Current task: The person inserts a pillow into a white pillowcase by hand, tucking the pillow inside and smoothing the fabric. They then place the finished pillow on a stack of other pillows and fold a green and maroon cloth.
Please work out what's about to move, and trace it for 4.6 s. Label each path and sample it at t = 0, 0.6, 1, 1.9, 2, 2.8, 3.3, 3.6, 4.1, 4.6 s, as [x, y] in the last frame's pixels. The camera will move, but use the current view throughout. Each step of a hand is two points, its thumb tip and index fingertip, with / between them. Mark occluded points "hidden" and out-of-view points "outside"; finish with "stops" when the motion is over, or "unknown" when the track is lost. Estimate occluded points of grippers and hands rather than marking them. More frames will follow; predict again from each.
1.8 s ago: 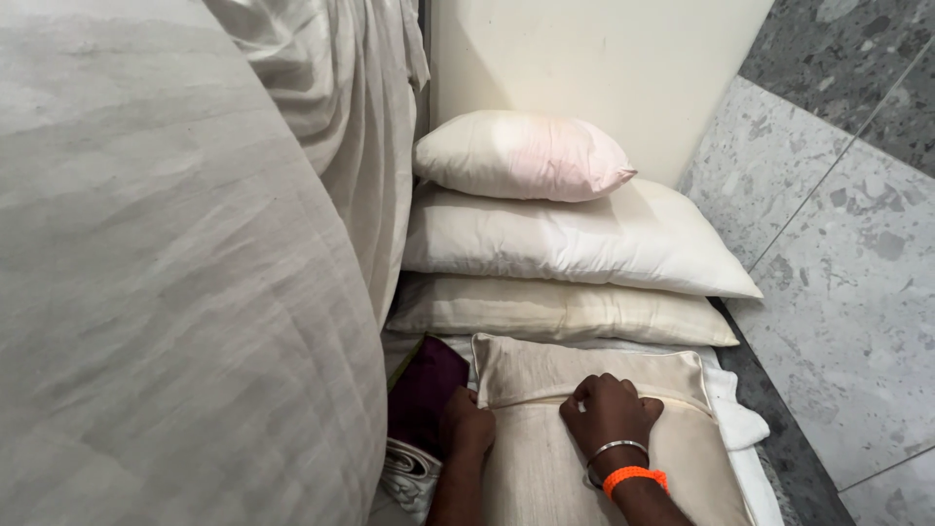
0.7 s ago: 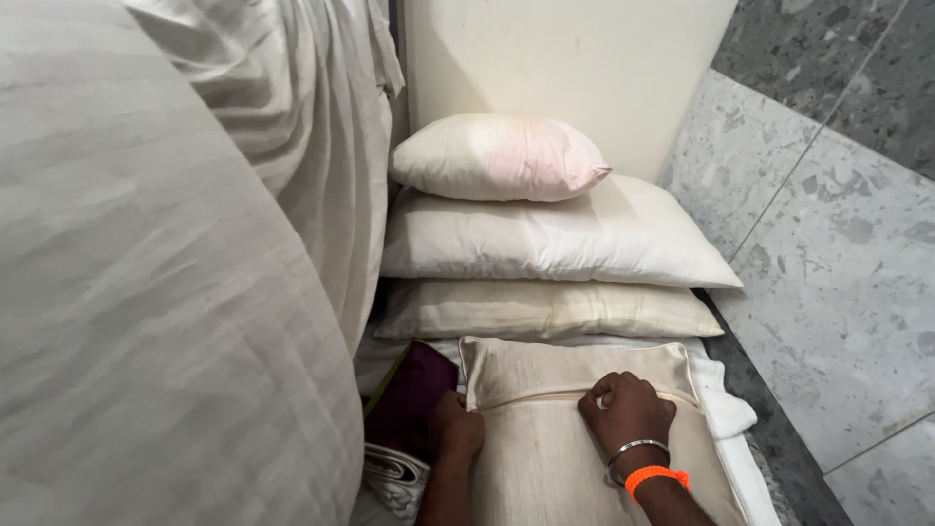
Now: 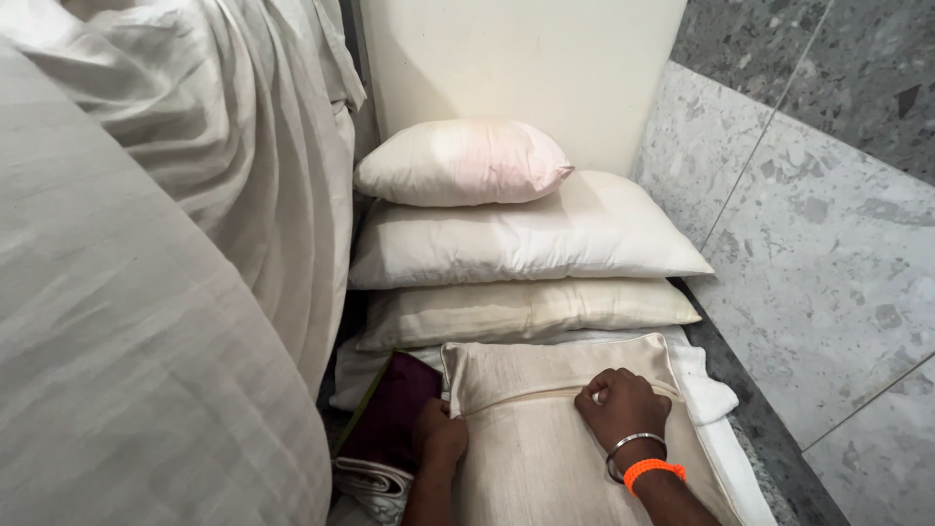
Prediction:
cream satin cushion cover with green and maroon panels: [570, 441] [567, 440] [564, 431] [569, 412] [565, 413] [567, 413] [565, 416] [568, 415] [570, 414] [575, 413]
left hand: [461, 419]/[451, 410] [461, 419]/[451, 412] [460, 415]/[447, 400] [526, 444]/[496, 392] [528, 445]/[494, 397] [524, 450]/[500, 394] [531, 450]/[501, 395] stops
right hand: [584, 397]/[592, 399] [593, 398]/[602, 398] [594, 396]/[605, 401] [592, 393]/[601, 401] [590, 394]/[598, 400] [598, 395]/[606, 395] [598, 398]/[605, 403] [605, 397]/[611, 401] [622, 396]/[630, 398] [631, 398]/[638, 401]

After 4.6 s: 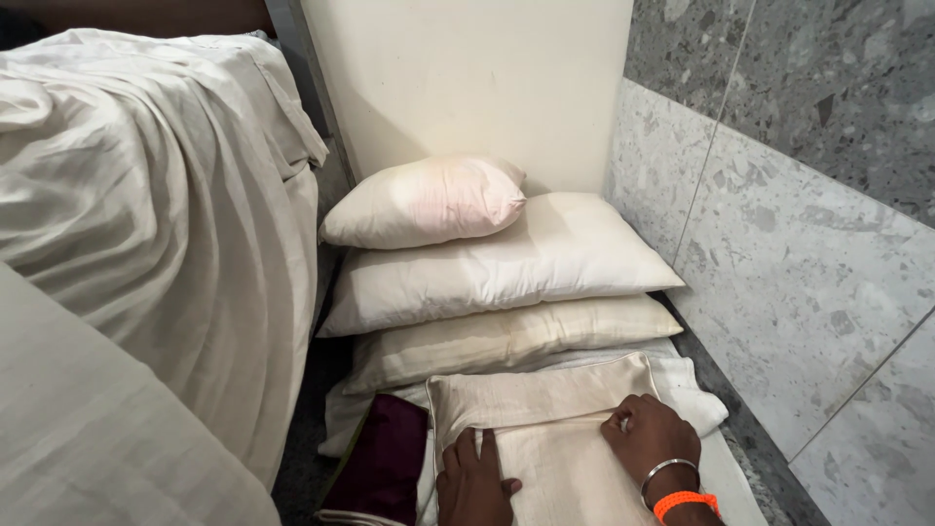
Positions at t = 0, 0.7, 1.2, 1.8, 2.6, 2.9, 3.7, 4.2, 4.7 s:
cream satin cushion cover with green and maroon panels: [555, 446] [557, 447] [559, 447] [562, 448] [559, 450] [561, 447] [602, 401] [601, 399] [612, 395]
left hand: [515, 486]/[486, 432] [516, 485]/[483, 432] [516, 485]/[483, 431] [518, 486]/[486, 433] [478, 441]/[438, 423] [486, 441]/[445, 407] [513, 434]/[454, 349] [520, 459]/[509, 372] [515, 453]/[513, 388]
right hand: [610, 425]/[619, 427] [627, 425]/[638, 425] [643, 427]/[652, 428] [650, 430]/[661, 433] [616, 410]/[661, 393] [614, 416]/[640, 375] [670, 425]/[749, 353] [598, 464]/[584, 386] [631, 448]/[589, 402]

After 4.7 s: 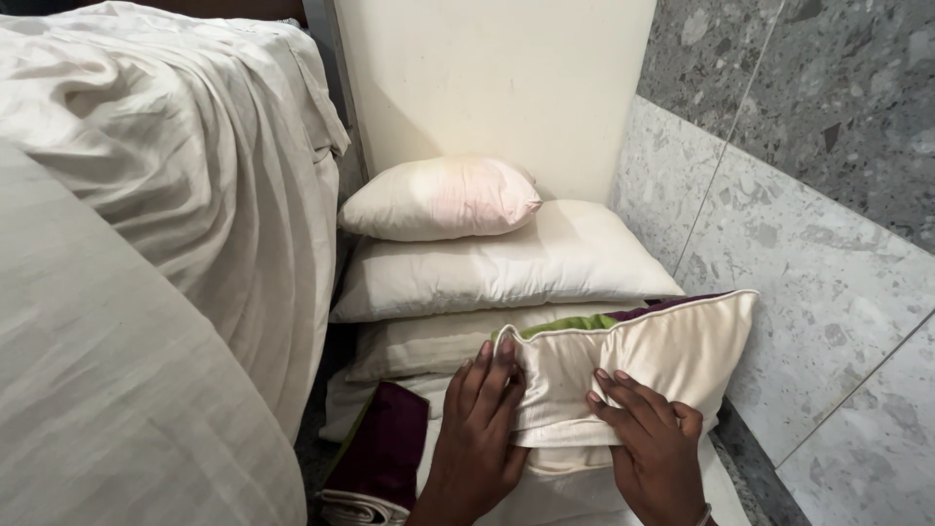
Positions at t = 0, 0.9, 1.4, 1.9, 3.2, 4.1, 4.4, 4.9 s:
cream satin cushion cover with green and maroon panels: [614, 392] [631, 376] [640, 371] [645, 382] [665, 392] [677, 396] [679, 395] [659, 379]
left hand: [518, 440]/[521, 378] [515, 439]/[539, 402] [521, 430]/[533, 403] [537, 437]/[539, 427] [519, 407]/[511, 402] [540, 416]/[537, 426] [539, 413]/[521, 406] [569, 424]/[548, 393]
right hand: [627, 443]/[590, 397] [597, 440]/[594, 394] [566, 434]/[559, 394] [579, 422]/[576, 411] [574, 417]/[569, 382] [593, 407]/[590, 400] [595, 390]/[591, 387] [579, 374]/[568, 361]

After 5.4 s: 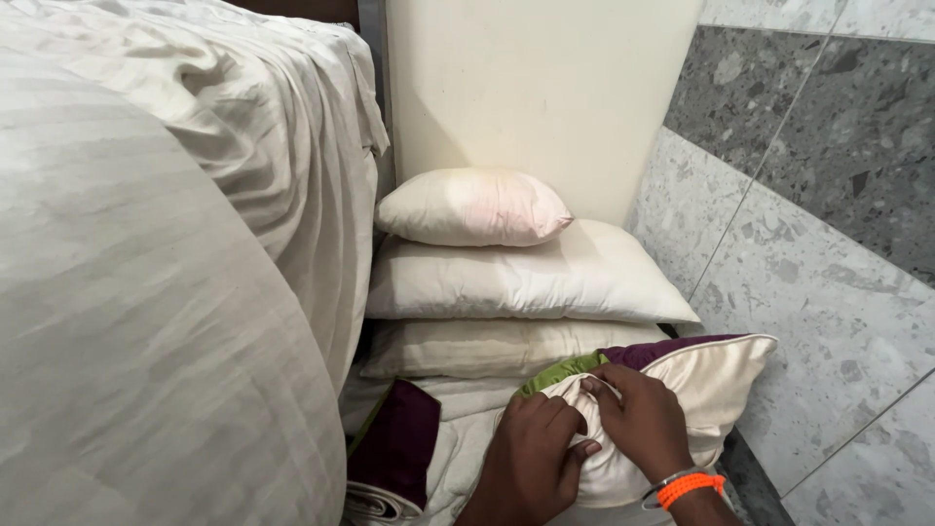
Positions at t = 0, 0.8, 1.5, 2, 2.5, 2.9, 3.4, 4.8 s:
cream satin cushion cover with green and maroon panels: [684, 394] [670, 378] [652, 383] [641, 395] [635, 380] [617, 412] [603, 415] [603, 403]
small white pillow insert: [602, 462] [595, 456] [610, 454] [590, 445] [586, 443] [591, 451] [596, 451] [599, 440]
left hand: [588, 448]/[575, 437] [592, 441]/[581, 413] [597, 457]/[595, 439] [577, 437]/[597, 386] [593, 438]/[565, 383] [589, 440]/[577, 402] [570, 443]/[577, 425] [593, 442]/[582, 420]
right hand: [588, 382]/[592, 378] [599, 414]/[608, 372] [626, 370]/[628, 362] [591, 371]/[605, 371] [591, 392]/[598, 362] [605, 382]/[607, 377] [610, 366]/[617, 369] [648, 370]/[640, 359]

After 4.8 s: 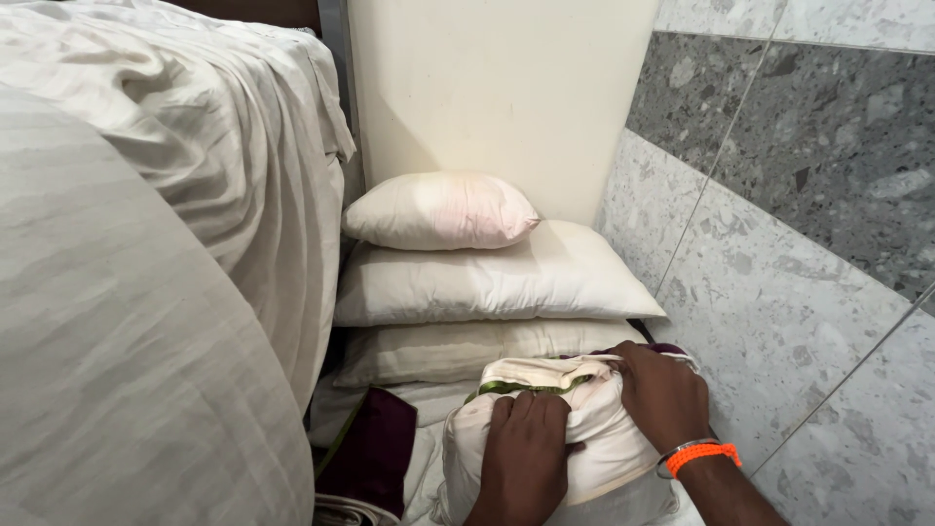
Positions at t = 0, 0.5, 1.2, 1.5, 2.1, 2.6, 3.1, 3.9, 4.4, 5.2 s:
cream satin cushion cover with green and maroon panels: [581, 402] [581, 405] [611, 402] [622, 394] [605, 393] [576, 397] [579, 386] [579, 385] [571, 382] [563, 391]
small white pillow insert: [579, 438] [581, 441] [591, 445] [568, 443] [561, 451] [572, 451] [563, 442] stops
left hand: [573, 441]/[562, 420] [573, 445]/[566, 419] [598, 453]/[580, 412] [654, 461]/[646, 402] [600, 467]/[609, 449] [608, 467]/[611, 453] [599, 461]/[606, 436] [600, 457]/[606, 438] [599, 476]/[606, 447] [599, 473]/[606, 431]
right hand: [624, 367]/[616, 356] [628, 369]/[630, 361] [663, 403]/[659, 375] [660, 404]/[658, 386] [663, 404]/[662, 391] [638, 390]/[638, 399] [656, 387]/[658, 373] [672, 387]/[669, 361] [643, 375]/[634, 369] [670, 395]/[658, 374]

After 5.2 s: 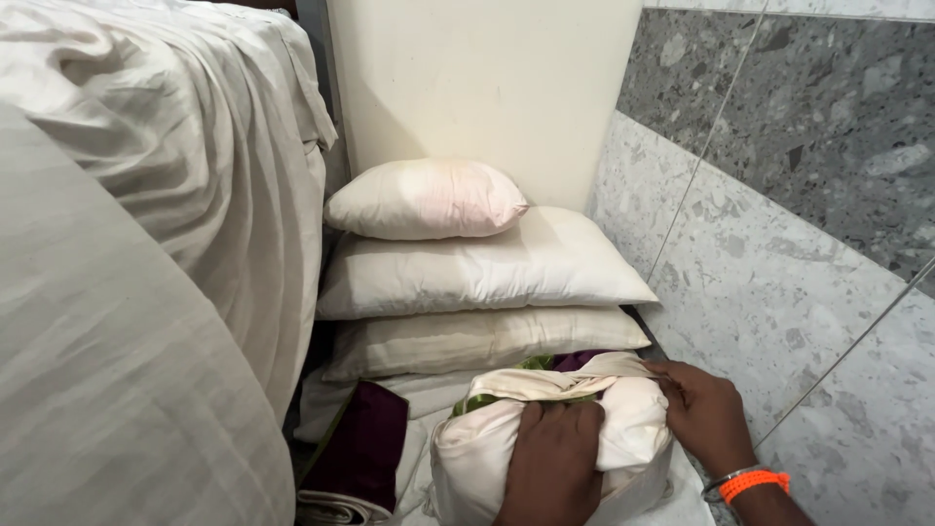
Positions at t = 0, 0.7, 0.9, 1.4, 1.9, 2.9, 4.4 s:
cream satin cushion cover with green and maroon panels: [555, 383] [544, 383] [538, 380] [565, 479] [590, 489] [580, 480] [535, 495]
small white pillow insert: [555, 438] [566, 428] [564, 426] [561, 419] [539, 428] [529, 417] [573, 413]
left hand: [592, 467]/[598, 424] [597, 471]/[598, 452] [594, 467]/[594, 448] [605, 434]/[570, 368] [618, 418]/[567, 367] [548, 402]/[545, 373] [455, 360]/[493, 366]
right hand: [663, 384]/[651, 363] [644, 389]/[637, 371] [650, 385]/[653, 370] [676, 414]/[668, 403] [639, 424]/[644, 412] [637, 423]/[638, 424] [548, 411]/[583, 390]

